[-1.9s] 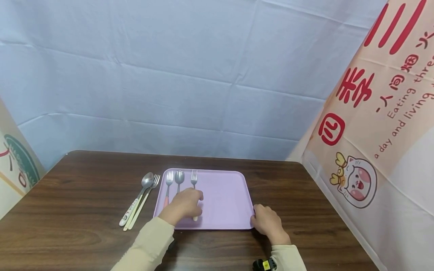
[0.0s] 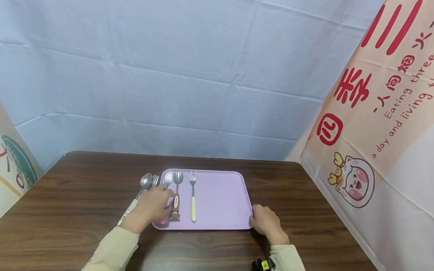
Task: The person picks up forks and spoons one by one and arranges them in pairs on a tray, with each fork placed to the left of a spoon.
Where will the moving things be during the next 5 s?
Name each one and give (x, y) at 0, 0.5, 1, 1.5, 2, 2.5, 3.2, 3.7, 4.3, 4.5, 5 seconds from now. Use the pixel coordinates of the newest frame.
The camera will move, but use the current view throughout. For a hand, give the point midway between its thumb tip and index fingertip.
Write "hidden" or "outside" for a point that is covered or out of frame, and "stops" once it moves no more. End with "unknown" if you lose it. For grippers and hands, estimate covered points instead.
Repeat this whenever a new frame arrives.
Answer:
spoon with white patterned handle: (136, 199) (136, 199) (136, 199) (136, 199) (137, 200) (135, 201) (134, 202) (132, 203) (128, 204) stops
left hand: (177, 201) (162, 204) (156, 204) (147, 204) (137, 208) (134, 208) (132, 210) (130, 212) (126, 213) stops

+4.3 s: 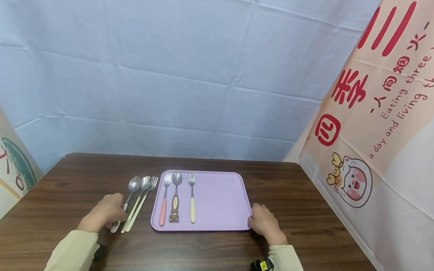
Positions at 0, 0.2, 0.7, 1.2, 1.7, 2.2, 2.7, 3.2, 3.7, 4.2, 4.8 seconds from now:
spoon with white patterned handle: (126, 203) (124, 203) (124, 203) (124, 202) (124, 199) (121, 197) (121, 194) (120, 193) (120, 194) (124, 194) (140, 195)
left hand: (125, 214) (124, 214) (125, 213) (125, 212) (125, 211) (123, 208) (123, 206) (122, 205) (122, 205) (127, 206) (143, 209)

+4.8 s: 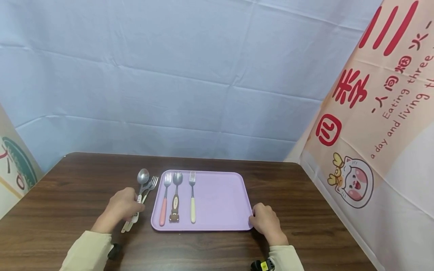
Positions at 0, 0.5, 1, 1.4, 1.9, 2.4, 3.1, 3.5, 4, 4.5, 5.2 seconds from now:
fork with thick pale yellow handle: (193, 197) (193, 197) (193, 197) (193, 197) (193, 197) (193, 197) (193, 197) (193, 197) (193, 197) (193, 197) (191, 189)
spoon with white patterned handle: (140, 195) (149, 195) (158, 195) (166, 196) (174, 195) (182, 195) (194, 196) (199, 197) (202, 197) stops
left hand: (143, 209) (153, 208) (162, 208) (170, 207) (177, 206) (185, 205) (199, 206) (203, 207) (206, 205) stops

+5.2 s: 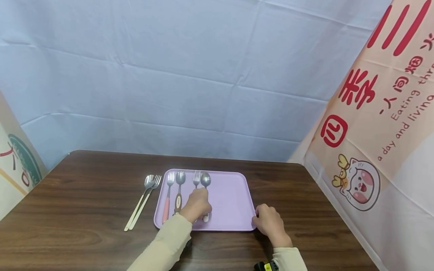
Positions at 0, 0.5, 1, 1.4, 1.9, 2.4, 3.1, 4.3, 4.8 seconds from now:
left hand: (211, 206) (212, 208) (212, 208) (211, 208) (212, 208) (215, 207) (214, 210) (190, 200) (177, 200)

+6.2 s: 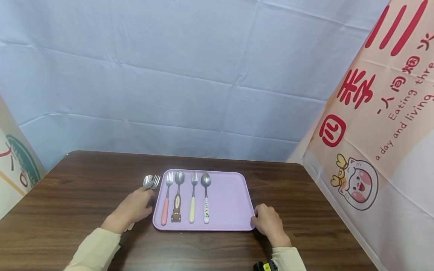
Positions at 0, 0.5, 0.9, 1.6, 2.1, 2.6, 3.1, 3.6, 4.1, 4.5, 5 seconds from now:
long slim metal fork: (153, 187) (150, 192) (148, 198) (147, 202) (147, 203) (145, 202) (146, 200) (147, 196) (148, 196) (155, 196) (163, 195)
left hand: (157, 202) (151, 204) (148, 207) (149, 204) (150, 203) (149, 202) (150, 200) (152, 195) (153, 195) (159, 194) (168, 195)

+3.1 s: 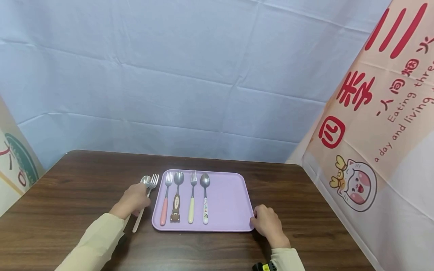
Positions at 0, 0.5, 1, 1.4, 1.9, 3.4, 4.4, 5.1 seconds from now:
long slim metal fork: (146, 200) (146, 196) (147, 196) (154, 196) (163, 195) (187, 198) (204, 199) (214, 202)
left hand: (149, 201) (151, 195) (153, 195) (158, 194) (167, 195) (190, 199) (207, 199) (218, 201)

